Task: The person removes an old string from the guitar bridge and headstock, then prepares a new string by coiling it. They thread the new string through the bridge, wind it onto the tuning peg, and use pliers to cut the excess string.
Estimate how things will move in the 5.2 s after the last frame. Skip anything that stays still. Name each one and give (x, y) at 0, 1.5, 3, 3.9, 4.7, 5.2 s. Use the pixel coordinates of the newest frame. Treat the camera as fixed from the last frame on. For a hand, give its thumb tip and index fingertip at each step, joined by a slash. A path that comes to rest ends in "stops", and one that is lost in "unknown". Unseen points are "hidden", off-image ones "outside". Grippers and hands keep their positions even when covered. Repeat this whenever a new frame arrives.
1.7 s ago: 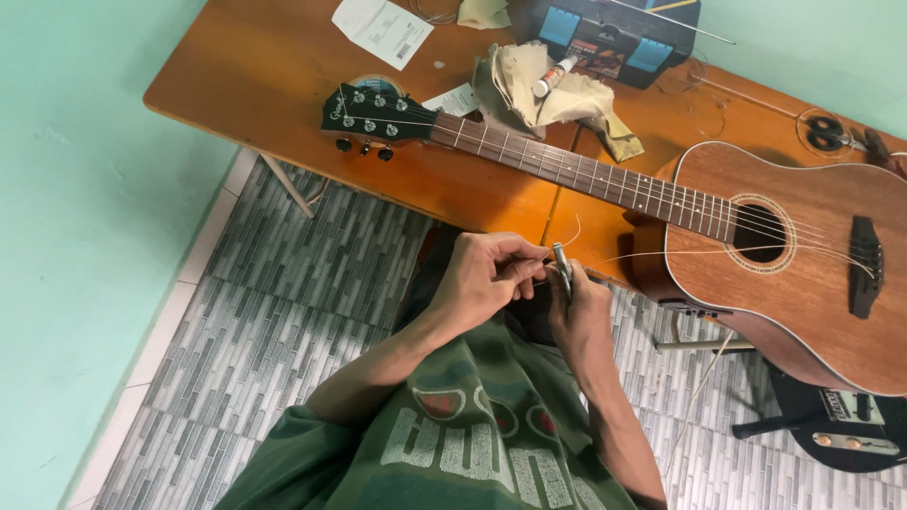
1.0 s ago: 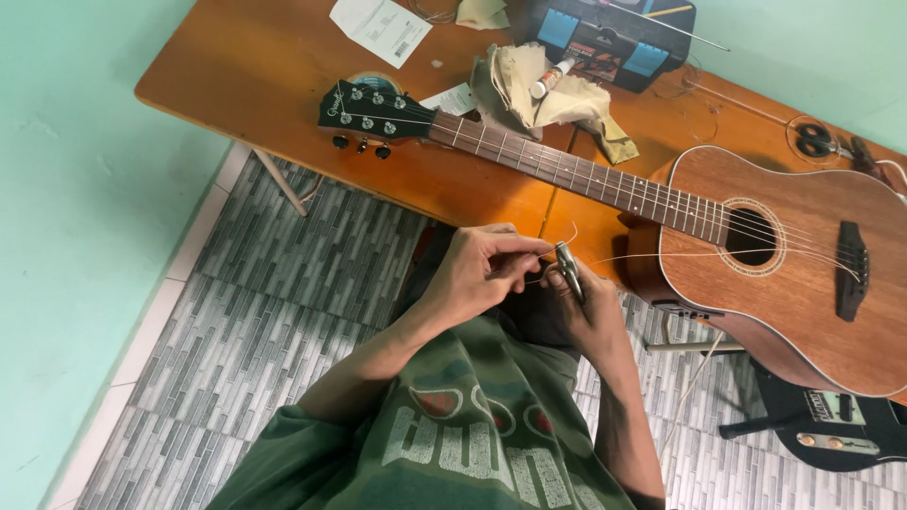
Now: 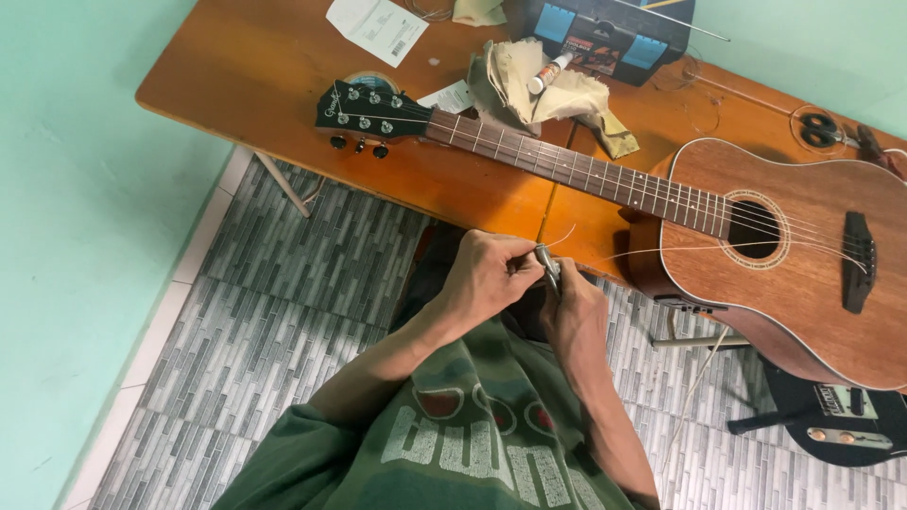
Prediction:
silver metal pliers: (550, 271) (565, 279) (558, 275) (573, 272) (571, 288) (574, 291)
bronze guitar string: (652, 251) (651, 241) (649, 228) (649, 223) (641, 233) (648, 233)
left hand: (532, 254)/(517, 278) (534, 271)/(548, 283) (532, 255)/(520, 277) (544, 264)/(555, 279) (541, 287)/(555, 306) (537, 291)/(560, 307)
right hand: (550, 275)/(547, 282) (543, 281)/(549, 296) (559, 279)/(550, 274) (551, 274)/(555, 287) (576, 298)/(557, 296) (565, 300)/(562, 308)

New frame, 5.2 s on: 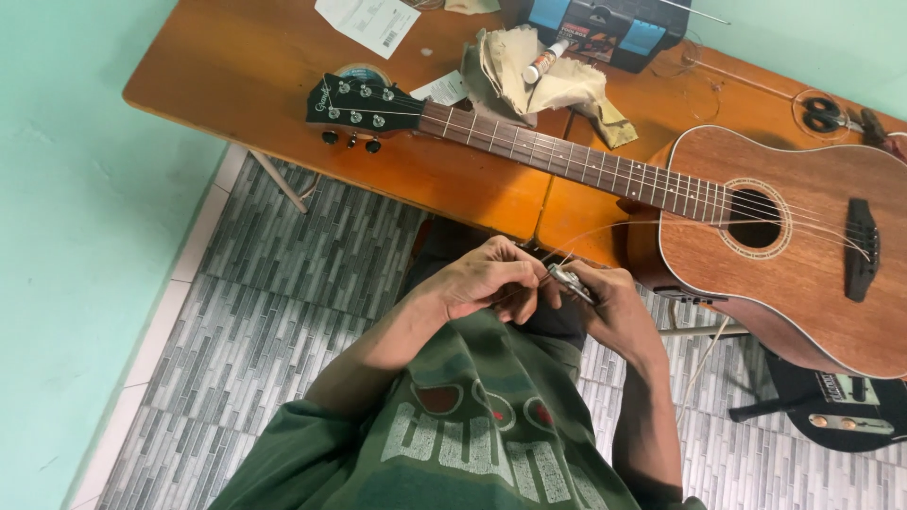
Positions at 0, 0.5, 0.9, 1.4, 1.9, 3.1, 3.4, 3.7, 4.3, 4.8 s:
silver metal pliers: (572, 283) (580, 288) (581, 279) (573, 275) (576, 273) (581, 274) (591, 275) (607, 272) (604, 290) (595, 292)
bronze guitar string: (646, 222) (641, 259) (641, 264) (527, 319) (525, 345) (547, 368) (558, 381) (559, 387) (573, 275) (558, 339)
left hand: (534, 284)/(558, 300) (547, 291)/(575, 301) (551, 279)/(571, 295) (544, 269)/(558, 287) (539, 263)/(566, 273) (551, 272)/(560, 294) (556, 271)/(575, 287) (557, 274)/(587, 280) (561, 290)/(581, 302) (562, 289)/(582, 303)
right hand: (563, 292)/(560, 300) (567, 297)/(570, 311) (588, 290)/(561, 273) (575, 288)/(560, 276) (560, 282)/(561, 292) (605, 284)/(573, 258) (587, 288)/(569, 270) (594, 286)/(578, 298) (595, 304)/(572, 295) (585, 305)/(571, 304)

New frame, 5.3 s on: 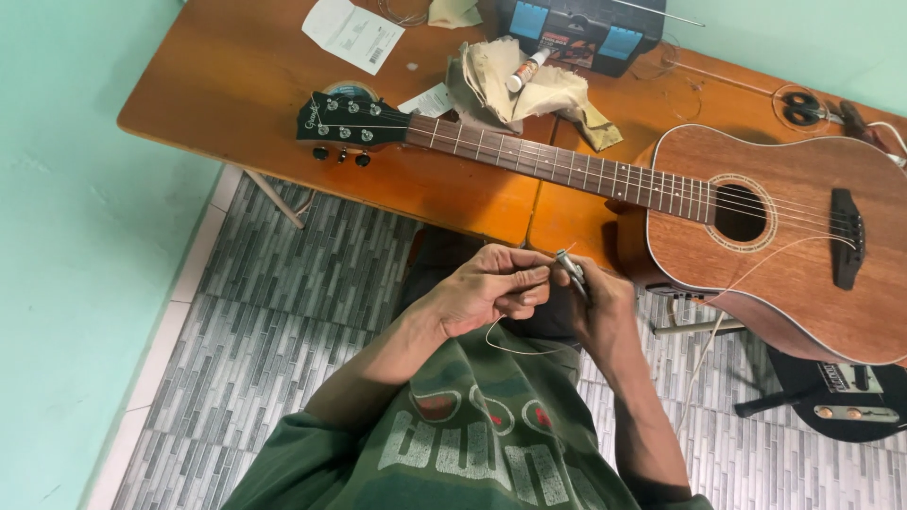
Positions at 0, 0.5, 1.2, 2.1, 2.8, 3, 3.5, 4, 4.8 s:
silver metal pliers: (574, 273) (576, 279) (585, 282) (585, 272) (572, 280) (572, 279) (559, 264) (568, 263) (571, 246)
bronze guitar string: (541, 353) (543, 366) (545, 356) (551, 366) (546, 350) (547, 342) (539, 345) (546, 375) (523, 345)
left hand: (545, 274)/(570, 273) (536, 277)/(564, 275) (538, 286)/(568, 284) (540, 278)/(570, 272) (538, 279)/(564, 276) (538, 277)/(563, 277) (532, 258)/(551, 258) (534, 253)/(555, 252) (506, 250)/(524, 255)
right hand: (562, 282)/(551, 271) (552, 290)/(561, 306) (564, 289)/(568, 310) (567, 276)/(561, 272) (552, 290)/(560, 303) (554, 289)/(560, 301) (578, 281)/(560, 251) (560, 268)/(547, 252) (558, 255)/(558, 245)

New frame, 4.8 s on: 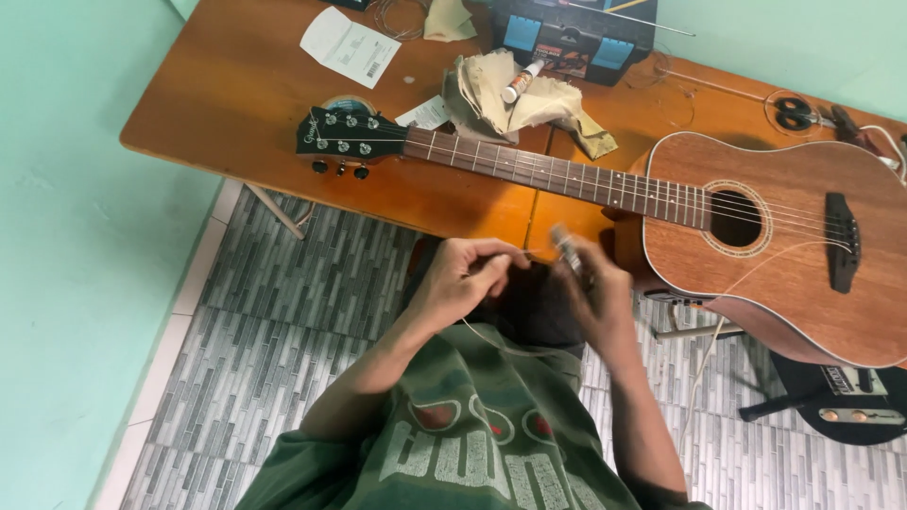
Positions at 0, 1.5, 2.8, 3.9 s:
silver metal pliers: (570, 254) (524, 191) (524, 191) hidden
bronze guitar string: (524, 353) (475, 286) (501, 139) (517, 145)
left hand: (506, 259)/(524, 264) (380, 205)/(375, 197) (397, 95)/(396, 85) (407, 101)/(409, 83)
right hand: (557, 263)/(558, 253) (481, 257)/(497, 238) (547, 187)/(545, 151) (557, 167)/(557, 145)

